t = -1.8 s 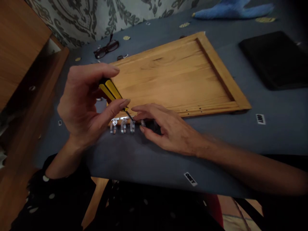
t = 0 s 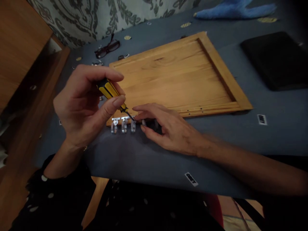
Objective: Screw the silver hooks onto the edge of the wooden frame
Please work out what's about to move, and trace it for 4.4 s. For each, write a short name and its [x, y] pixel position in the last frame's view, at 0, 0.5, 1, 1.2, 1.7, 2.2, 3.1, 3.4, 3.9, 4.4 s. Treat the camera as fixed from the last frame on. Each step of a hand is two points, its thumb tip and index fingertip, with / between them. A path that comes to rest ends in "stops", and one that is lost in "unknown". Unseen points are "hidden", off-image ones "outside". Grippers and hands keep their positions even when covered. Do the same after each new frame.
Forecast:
yellow and black screwdriver: [115, 98] [112, 104] [135, 116] [136, 116] [135, 117] [128, 115] [131, 117] [135, 117] [136, 119] [76, 87]
right hand: [143, 127]/[132, 110] [143, 126]/[133, 108] [143, 127]/[133, 108] [142, 127]/[133, 109] [143, 126]/[132, 109] [143, 126]/[133, 108] [143, 126]/[133, 109] [143, 126]/[132, 109] [143, 126]/[133, 109] [149, 112]/[141, 98]

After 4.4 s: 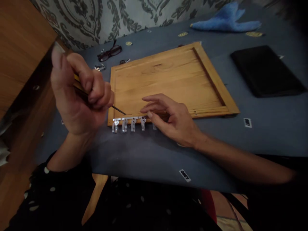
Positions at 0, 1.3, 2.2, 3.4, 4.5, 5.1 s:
yellow and black screwdriver: [87, 91] [100, 97] [94, 96] [113, 87] [122, 82] [122, 82]
left hand: [50, 30]/[88, 85] [87, 68]/[99, 97] [85, 67]/[96, 93] [108, 90]/[105, 94] [93, 90]/[100, 85] [94, 92]/[99, 90]
right hand: [148, 114]/[141, 100] [155, 101]/[148, 98] [154, 100]/[147, 102] [149, 103]/[146, 110] stops

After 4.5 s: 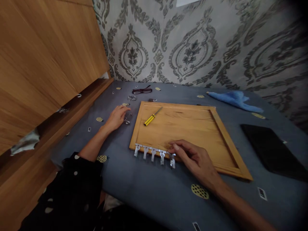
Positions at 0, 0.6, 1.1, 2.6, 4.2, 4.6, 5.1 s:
left hand: [124, 112]/[131, 111] [123, 114]/[127, 113] [123, 118]/[127, 118] [130, 119]/[130, 115] unknown
right hand: [173, 145]/[168, 146] [173, 144]/[167, 147] [173, 144]/[168, 149] [174, 145]/[168, 147] [174, 146]/[168, 147] [175, 145]/[170, 149] [182, 141]/[174, 151]

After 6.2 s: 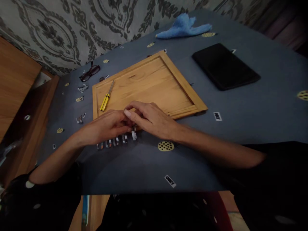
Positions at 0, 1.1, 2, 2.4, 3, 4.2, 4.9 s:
yellow and black screwdriver: [107, 98] [107, 98] [107, 98] [107, 98] [107, 98] [111, 107] [119, 106]
left hand: [132, 128]/[131, 130] [134, 140]/[130, 121] [136, 142]/[131, 124] [137, 142]/[130, 123] [105, 110]/[106, 108] [86, 100]/[89, 102] [102, 101]/[104, 102]
right hand: [122, 111]/[124, 115] [121, 112]/[125, 118] [128, 121]/[127, 118] [128, 122]/[124, 121] [129, 122]/[125, 119] [131, 121]/[126, 116] [131, 120]/[126, 116]

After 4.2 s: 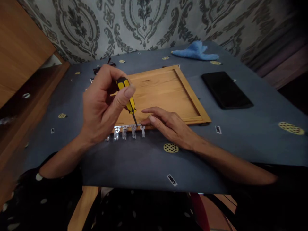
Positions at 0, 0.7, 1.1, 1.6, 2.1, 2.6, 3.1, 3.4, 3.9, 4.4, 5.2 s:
yellow and black screwdriver: [129, 101] [136, 102] [137, 104] [139, 104] stops
left hand: [137, 84]/[133, 88] [146, 89]/[142, 92] [146, 92]/[142, 93] [158, 107]/[148, 93] [150, 106]/[158, 87] [148, 103]/[153, 85] [143, 102]/[155, 87] [146, 103]/[153, 90] [143, 105]/[156, 91] [144, 104]/[154, 90] [142, 102]/[152, 89]
right hand: [148, 117]/[140, 113] [148, 117]/[140, 113] [149, 118]/[140, 113] [148, 117]/[140, 114] [148, 117]/[140, 114] [150, 124]/[141, 117] [146, 130]/[140, 120] [146, 129]/[141, 123] [145, 129]/[141, 126] [145, 127]/[142, 128] [146, 129]/[139, 123]

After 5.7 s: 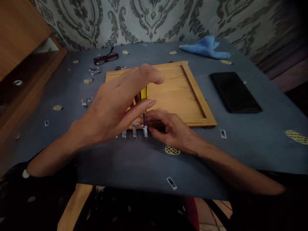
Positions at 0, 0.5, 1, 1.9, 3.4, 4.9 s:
left hand: [151, 100]/[164, 87] [152, 106]/[165, 82] [151, 107]/[169, 86] [152, 104]/[169, 87] [153, 107]/[171, 90] [146, 100]/[156, 86]
right hand: [150, 128]/[140, 120] [150, 125]/[141, 120] [149, 123]/[141, 119] [148, 128]/[144, 122] [151, 144]/[142, 130] [151, 145]/[142, 131]

